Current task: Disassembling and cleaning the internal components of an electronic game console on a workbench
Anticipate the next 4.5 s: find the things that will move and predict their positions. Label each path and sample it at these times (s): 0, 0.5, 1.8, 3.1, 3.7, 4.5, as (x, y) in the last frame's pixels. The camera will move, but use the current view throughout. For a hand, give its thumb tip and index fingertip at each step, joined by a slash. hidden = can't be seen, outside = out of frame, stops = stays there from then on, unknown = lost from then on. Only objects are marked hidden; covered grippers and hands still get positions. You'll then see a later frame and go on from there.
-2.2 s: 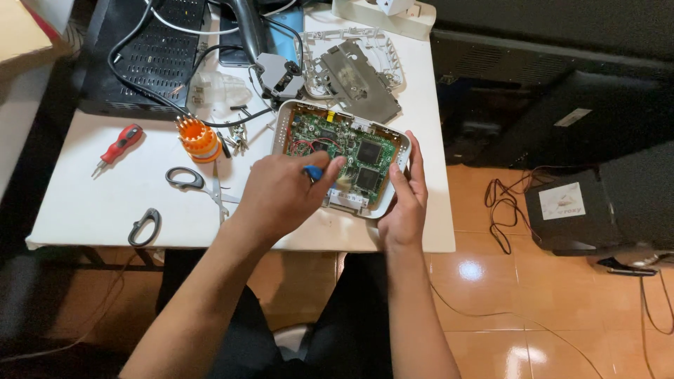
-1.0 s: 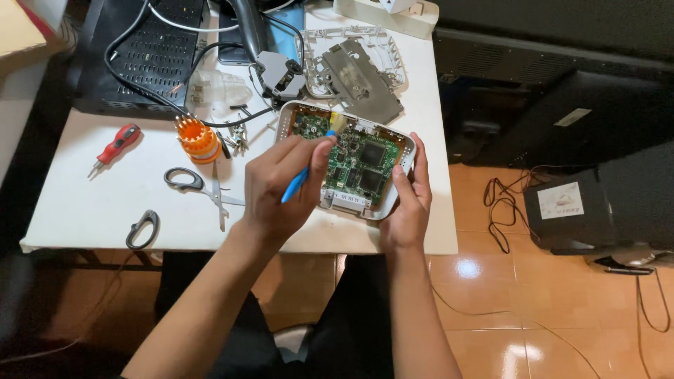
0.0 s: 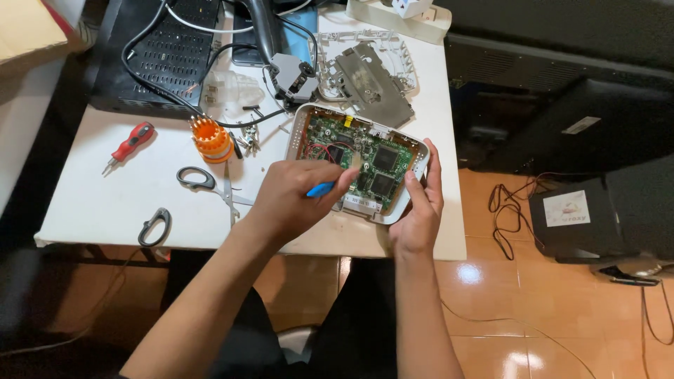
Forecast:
left hand: (353, 172)/(342, 187) (353, 177)/(339, 202) (358, 176)/(313, 201) (349, 165)/(331, 186) (352, 167)/(352, 171) (345, 183)/(327, 197)

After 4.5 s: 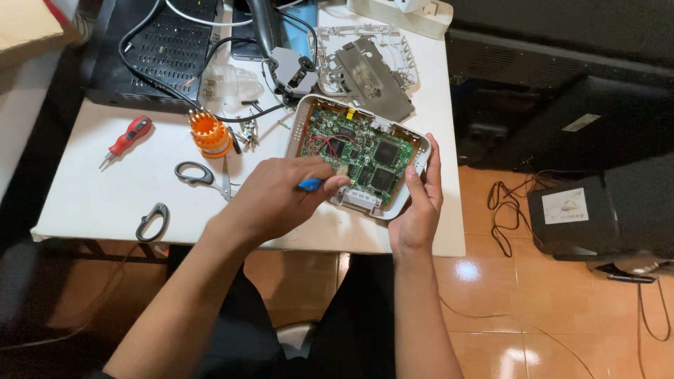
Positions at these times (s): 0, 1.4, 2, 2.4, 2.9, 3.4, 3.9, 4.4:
blue-handled cleaning brush: (323, 180) (303, 171) (280, 168) (279, 160) (279, 157) (309, 167) (268, 166) (278, 177)
left hand: (344, 179)/(326, 193) (320, 150)/(311, 180) (302, 144)/(296, 175) (292, 140)/(274, 174) (297, 133)/(289, 171) (319, 171)/(306, 176) (262, 132)/(284, 144) (285, 150)/(280, 184)

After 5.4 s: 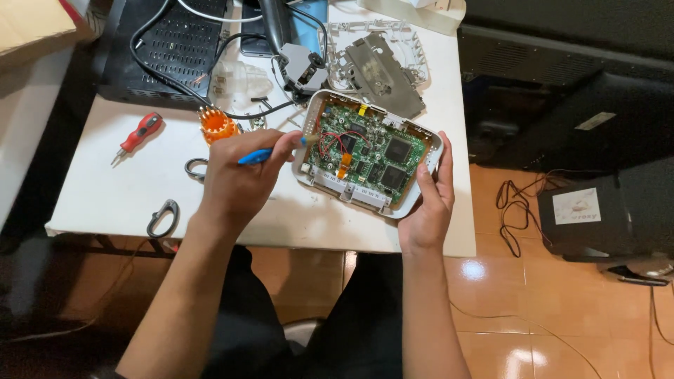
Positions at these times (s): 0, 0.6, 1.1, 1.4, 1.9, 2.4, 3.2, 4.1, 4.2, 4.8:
blue-handled cleaning brush: (279, 148) (295, 151) (301, 130) (325, 146) (347, 146) (351, 151) (328, 151) (313, 150) (294, 139) (299, 138)
left hand: (297, 133)/(294, 151) (309, 143)/(312, 145) (321, 119)/(325, 117) (341, 136)/(345, 140) (361, 135)/(355, 142) (369, 140)/(367, 151) (339, 139)/(334, 159) (339, 133)/(314, 152) (312, 114)/(308, 150) (312, 101)/(307, 147)

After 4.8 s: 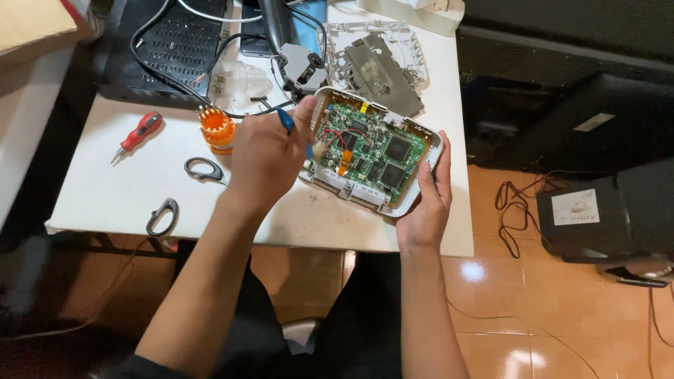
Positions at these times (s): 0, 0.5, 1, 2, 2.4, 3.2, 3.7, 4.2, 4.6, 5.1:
blue-handled cleaning brush: (300, 138) (313, 148) (347, 177) (345, 159) (356, 151) (335, 143) (354, 156) (312, 131) (261, 154) (286, 152)
game console base with green circuit board: (370, 152) (372, 153) (370, 153) (373, 151) (372, 152) (372, 151) (371, 152) (373, 152) (375, 151) (371, 165)
left hand: (313, 102)/(308, 147) (325, 114)/(328, 158) (366, 159)/(347, 185) (363, 154)/(364, 156) (370, 150)/(374, 147) (349, 138)/(353, 138) (367, 155)/(371, 157) (326, 121)/(325, 139) (281, 127)/(268, 181) (318, 178)/(297, 153)

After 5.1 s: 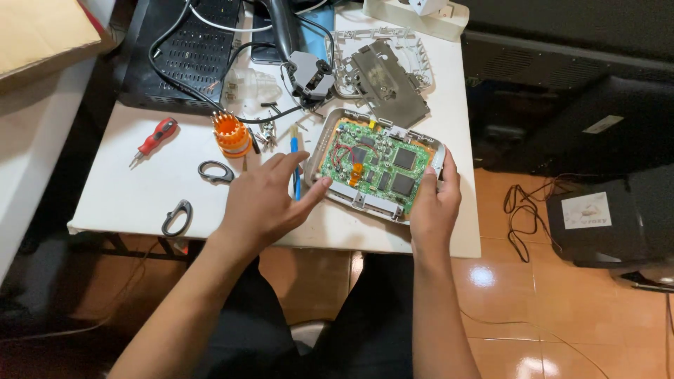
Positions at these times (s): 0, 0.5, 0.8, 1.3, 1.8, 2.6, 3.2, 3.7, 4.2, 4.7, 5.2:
game console base with green circuit board: (376, 166) (376, 173) (374, 180) (368, 182) stops
grey metal shielding plate: (388, 84) (388, 84) (388, 84) (388, 84) (383, 78) (468, 50) (433, 86) (376, 139) (373, 149) (375, 142) (387, 139)
left hand: (324, 178)/(304, 155) (306, 174)/(298, 157) (313, 169)/(315, 160) (319, 169)/(329, 165) (317, 169)/(327, 165) (315, 166)/(328, 163) (314, 166)/(327, 165) (305, 158)/(319, 131) (317, 92)/(287, 55) (314, 88)/(299, 66) (348, 114)/(349, 100)
right hand: (430, 171)/(446, 145) (432, 177)/(444, 154) (429, 184)/(435, 162) (411, 138)/(432, 129) (367, 120)/(416, 67) (519, 90)/(450, 77) (441, 130)/(445, 89) (384, 192)/(397, 144) (383, 193)/(409, 134) (380, 193)/(412, 131) (379, 194)/(420, 128)

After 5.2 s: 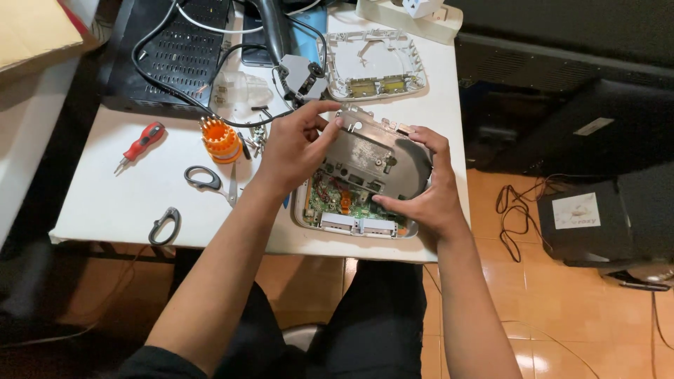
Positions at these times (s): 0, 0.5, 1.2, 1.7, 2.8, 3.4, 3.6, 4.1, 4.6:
grey metal shielding plate: (376, 157) (359, 178) (346, 180) (347, 182) (361, 166) (359, 164) (356, 163) (368, 147) (375, 142)
left hand: (339, 121)/(341, 107) (313, 150)/(313, 137) (297, 160)/(300, 144) (296, 161)/(300, 148) (330, 195)/(329, 171) (343, 215)/(339, 170) (329, 182)/(325, 162) (321, 167)/(305, 103) (329, 146)/(321, 112)
right hand: (371, 203)/(412, 137) (361, 220)/(378, 152) (351, 221)/(361, 148) (344, 219)/(357, 153) (344, 198)/(355, 166) (355, 191)/(362, 167) (374, 185)/(384, 161) (403, 182)/(435, 157) (420, 171)/(451, 146)

